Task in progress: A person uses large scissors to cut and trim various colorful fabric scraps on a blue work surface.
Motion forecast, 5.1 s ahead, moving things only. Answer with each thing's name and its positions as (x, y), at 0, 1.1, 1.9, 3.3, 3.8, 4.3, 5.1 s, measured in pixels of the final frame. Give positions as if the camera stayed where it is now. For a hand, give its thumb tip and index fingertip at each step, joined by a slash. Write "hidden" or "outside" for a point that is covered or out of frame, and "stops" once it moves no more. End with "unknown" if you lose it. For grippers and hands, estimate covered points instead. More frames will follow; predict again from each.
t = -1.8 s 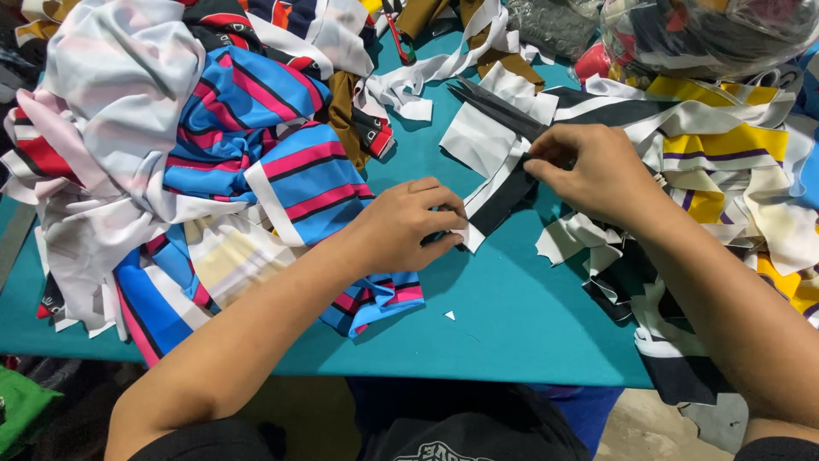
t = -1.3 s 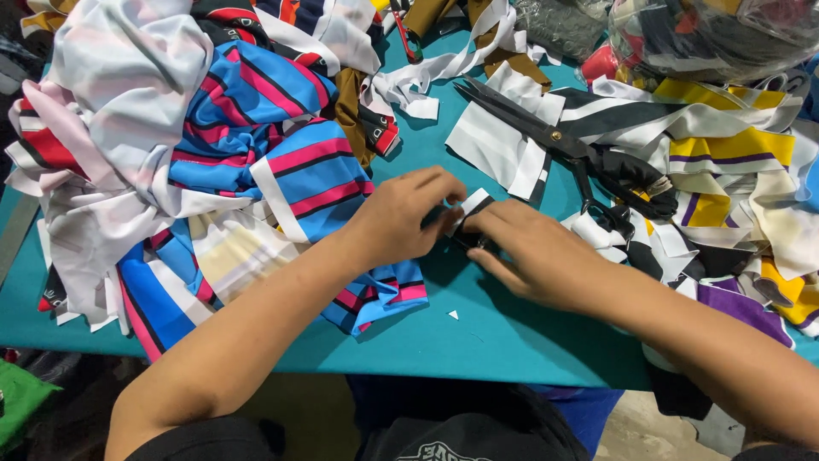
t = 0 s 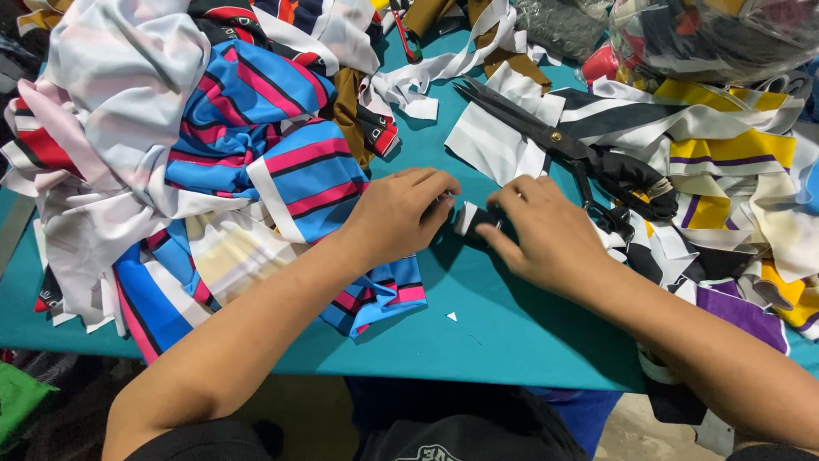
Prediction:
large black scissors: (555, 138) (555, 138) (555, 138) (555, 138) (571, 145) (637, 111) (585, 132)
small black and white fabric strip: (473, 222) (440, 216) (442, 214) (529, 159) (525, 166) stops
left hand: (451, 198)/(457, 191) (465, 218)/(462, 212) (468, 217)/(467, 214) (529, 164)/(529, 157) (530, 166)/(530, 160) (526, 171)/(528, 161) (529, 173)/(528, 165)

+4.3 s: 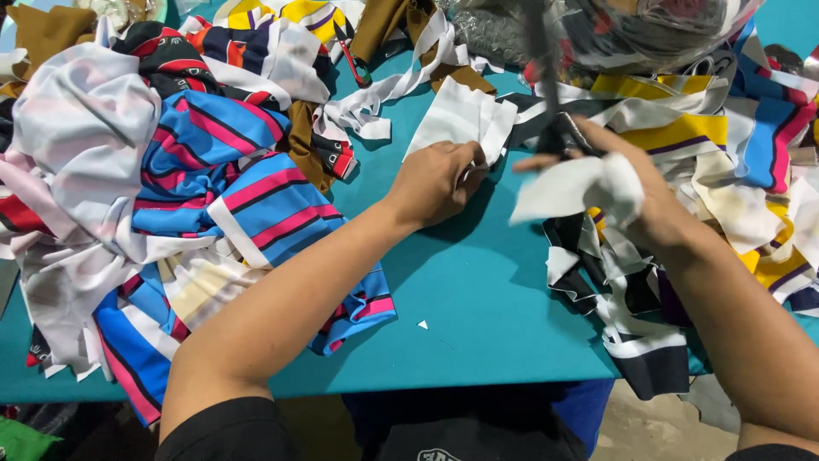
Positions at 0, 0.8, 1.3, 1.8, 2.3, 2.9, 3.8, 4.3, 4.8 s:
large black scissors: (553, 109) (516, 132) (485, 57) (574, 173) (590, 144) (599, 88) (609, 90) (694, 93) (652, 84)
long black and white striped fabric: (509, 120) (509, 120) (509, 120) (509, 120) (500, 120) (537, 122) (457, 118) (458, 114) (487, 189)
left hand: (477, 174)/(478, 164) (480, 176)/(478, 168) (473, 183)/(474, 173) (481, 177)/(478, 171) (488, 168)/(487, 154) (509, 158)/(522, 153) (355, 24)/outside (526, 182)/(533, 182) (512, 158)/(502, 131)
right hand: (575, 190)/(546, 123) (513, 215)/(520, 176) (472, 136)/(498, 83) (551, 268)/(585, 198) (570, 235)/(608, 175) (575, 164)/(614, 113) (579, 162)/(621, 115) (638, 144)/(711, 104) (611, 151)/(670, 103)

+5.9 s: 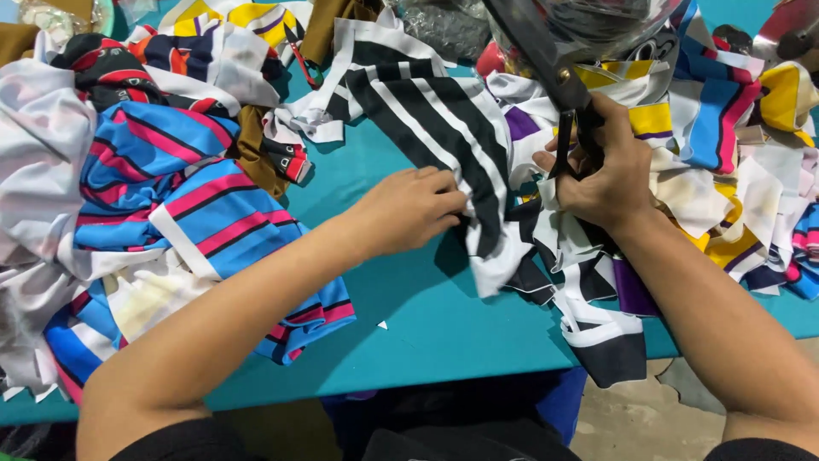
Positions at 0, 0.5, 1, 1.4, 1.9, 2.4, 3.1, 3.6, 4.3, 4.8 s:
large black scissors: (563, 82) (566, 77) (545, 97) (481, 148) (513, 116) (528, 101) (532, 97) (538, 98) (502, 116) (503, 116)
long black and white striped fabric: (442, 134) (414, 138) (417, 131) (429, 167) (435, 147) (435, 142) (433, 118) (417, 120) stops
left hand: (451, 222)/(459, 200) (443, 225)/(435, 214) (434, 206)/(411, 195) (418, 188)/(400, 183) (386, 56)/(373, 23) (396, 74)/(371, 21) (390, 70)/(379, 59) (409, 175)/(397, 178) (450, 187)/(463, 157) (452, 181)/(469, 169)
right hand: (531, 150)/(578, 100) (533, 150)/(581, 99) (520, 171)/(559, 115) (495, 213)/(503, 153) (523, 195)/(540, 132) (518, 185)/(543, 125) (513, 171)/(544, 119) (507, 173)/(545, 119) (490, 188)/(522, 134) (495, 190)/(522, 137)

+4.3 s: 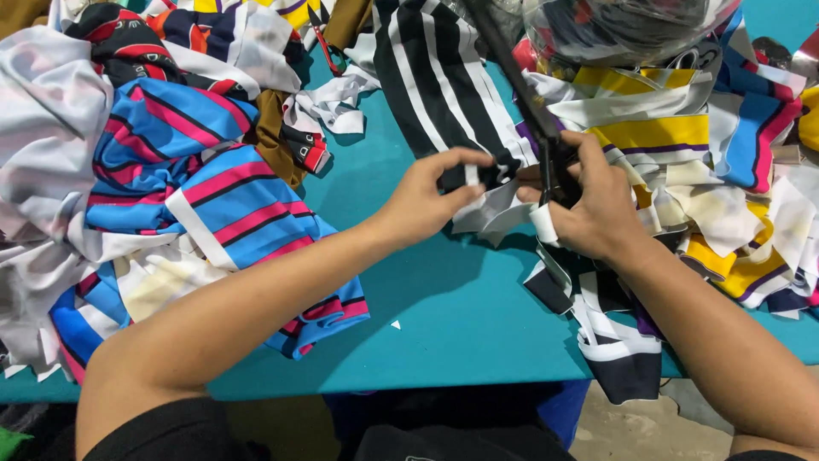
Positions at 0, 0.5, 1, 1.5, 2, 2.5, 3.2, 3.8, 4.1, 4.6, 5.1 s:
large black scissors: (537, 118) (540, 117) (554, 110) (511, 157) (494, 180) (475, 177) (472, 180) (474, 182) (477, 186) stops
long black and white striped fabric: (454, 115) (456, 117) (441, 97) (422, 59) (424, 61) (428, 58) (425, 58) (422, 58) (424, 67) (424, 72) (422, 75)
left hand: (478, 188)/(494, 158) (480, 182)/(500, 171) (468, 169)/(478, 139) (418, 88)/(415, 38) (402, 81)/(390, 34) (419, 99)/(405, 41) (438, 128)/(428, 47) (427, 108)/(429, 55) (439, 127)/(432, 49) (442, 131)/(432, 46) (439, 118)/(431, 43)
right hand: (518, 192)/(556, 137) (524, 194)/(557, 141) (575, 213)/(570, 169) (575, 227)/(507, 213) (556, 224)/(488, 213) (509, 211)/(489, 230) (493, 258)/(468, 230) (496, 259)/(469, 232) (503, 259)/(471, 231) (488, 267)/(466, 236) (497, 266)/(471, 235)

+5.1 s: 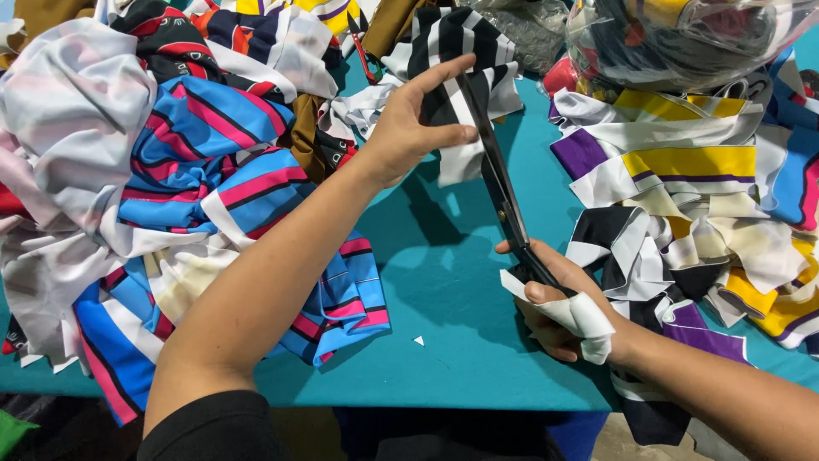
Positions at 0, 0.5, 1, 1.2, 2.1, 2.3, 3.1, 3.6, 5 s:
left hand: (475, 134)/(472, 58) (483, 152)/(474, 59) (472, 126)/(471, 61) (478, 142)/(473, 57) (474, 135)/(471, 61) (478, 144)/(467, 54) (462, 110)/(460, 50) (476, 143)/(469, 56) (461, 119)/(462, 55)

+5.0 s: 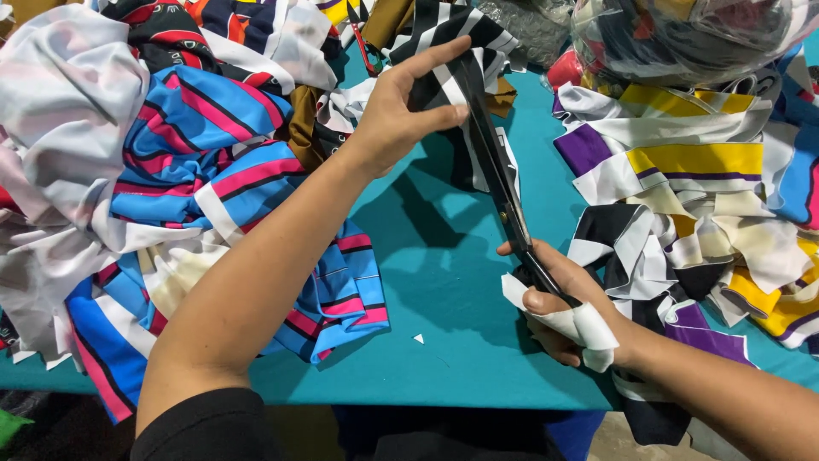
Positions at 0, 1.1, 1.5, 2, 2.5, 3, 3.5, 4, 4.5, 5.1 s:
long black and white striped fabric: (458, 90) (460, 100) (464, 103) (463, 104) (460, 106) (463, 107) (465, 109) (465, 108) (459, 104) (463, 112)
left hand: (466, 113)/(467, 46) (475, 127)/(479, 53) (481, 142)/(475, 44) (480, 143)/(478, 50) (477, 129)/(476, 51) (478, 135)/(475, 50) (483, 144)/(479, 49) (486, 147)/(477, 49) (473, 123)/(476, 53) (490, 145)/(474, 46)

